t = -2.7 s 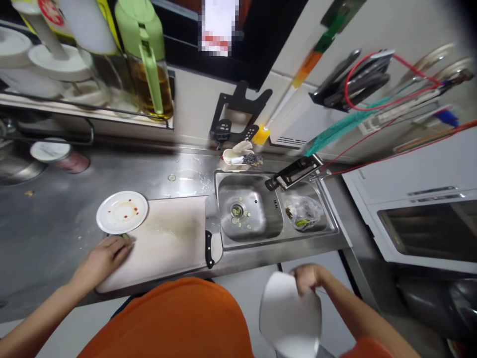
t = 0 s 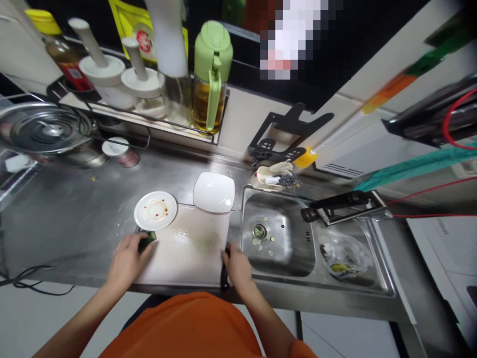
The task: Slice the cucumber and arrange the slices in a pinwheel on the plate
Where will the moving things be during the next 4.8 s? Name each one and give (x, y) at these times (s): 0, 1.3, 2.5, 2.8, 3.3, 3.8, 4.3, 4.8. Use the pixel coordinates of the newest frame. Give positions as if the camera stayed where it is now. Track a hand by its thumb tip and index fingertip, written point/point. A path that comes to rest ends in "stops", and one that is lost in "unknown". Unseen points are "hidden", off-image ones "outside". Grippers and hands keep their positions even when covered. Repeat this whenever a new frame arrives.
cucumber: (145, 242) (194, 247) (196, 243) (195, 244) (196, 242) stops
black-handled kitchen knife: (230, 243) (213, 252) (210, 242) (210, 253) (211, 254) (211, 253) (211, 252) (209, 248)
left hand: (152, 243)/(148, 236) (194, 247)/(196, 237) (197, 250)/(201, 241) stops
right hand: (225, 250)/(230, 247) (221, 276)/(217, 264) (221, 261)/(214, 253) (225, 272)/(217, 263) (226, 275)/(218, 267) (227, 274)/(219, 266) (227, 270)/(219, 266) (224, 265)/(216, 261)

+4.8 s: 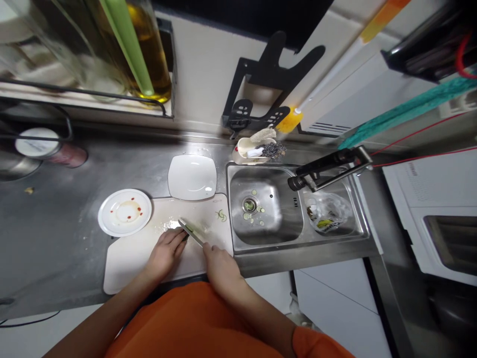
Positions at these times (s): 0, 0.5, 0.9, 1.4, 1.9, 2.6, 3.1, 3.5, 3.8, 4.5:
right hand: (214, 254)/(206, 250) (209, 247)/(202, 243) (219, 259)/(210, 253) (220, 263)/(211, 256) (220, 261)/(210, 256) (211, 250)/(204, 247) (213, 251)/(205, 246) (220, 263)/(211, 259) (220, 263)/(210, 261) (214, 256)/(206, 253)

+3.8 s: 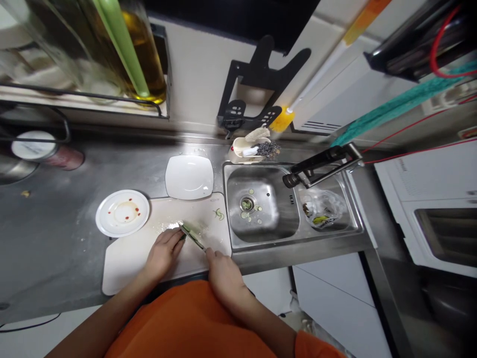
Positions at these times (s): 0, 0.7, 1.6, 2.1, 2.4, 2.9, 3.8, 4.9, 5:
right hand: (218, 260)/(209, 258) (212, 253)/(204, 250) (216, 251)/(207, 247) (216, 260)/(208, 256) (215, 259)/(208, 257) (210, 252)/(203, 251) (215, 251)/(207, 247) (213, 257)/(206, 256) (212, 256)/(205, 255)

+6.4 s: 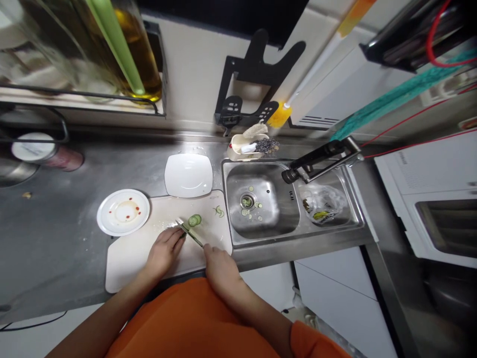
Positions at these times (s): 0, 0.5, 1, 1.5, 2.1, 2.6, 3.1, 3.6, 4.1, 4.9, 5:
black-handled kitchen knife: (197, 240) (197, 239) (194, 234) (190, 228) (196, 237) (196, 238) (193, 234) (189, 227) (195, 239) stops
right hand: (214, 254)/(207, 253) (214, 254)/(207, 253) (208, 248)/(202, 247) (203, 241)/(197, 239) (213, 253)/(205, 251) (213, 254)/(206, 254) (209, 249)/(201, 248) (202, 242)/(197, 239) (212, 253)/(205, 252) stops

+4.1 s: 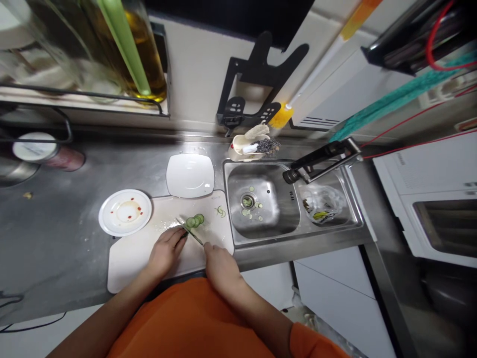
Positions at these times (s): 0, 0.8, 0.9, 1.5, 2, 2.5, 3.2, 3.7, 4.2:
cucumber: (181, 233) (181, 233) (181, 233) (181, 232) (143, 251) (118, 256) (109, 258) stops
black-handled kitchen knife: (198, 239) (198, 239) (197, 239) (190, 228) (191, 229) (203, 234) (207, 234) (227, 242) (225, 240)
left hand: (185, 238)/(186, 231) (185, 238)/(186, 232) (185, 238)/(186, 232) (184, 238)/(186, 230) (149, 252)/(146, 241) (120, 255)/(122, 244) (195, 249)/(204, 240) (197, 234)/(204, 223) (195, 227)/(194, 217)
right hand: (215, 253)/(207, 252) (215, 254)/(207, 254) (214, 253)/(206, 252) (203, 241)/(197, 240) (206, 243)/(199, 241) (210, 245)/(204, 235) (214, 242)/(208, 232) (234, 250)/(226, 240) (236, 254)/(228, 244)

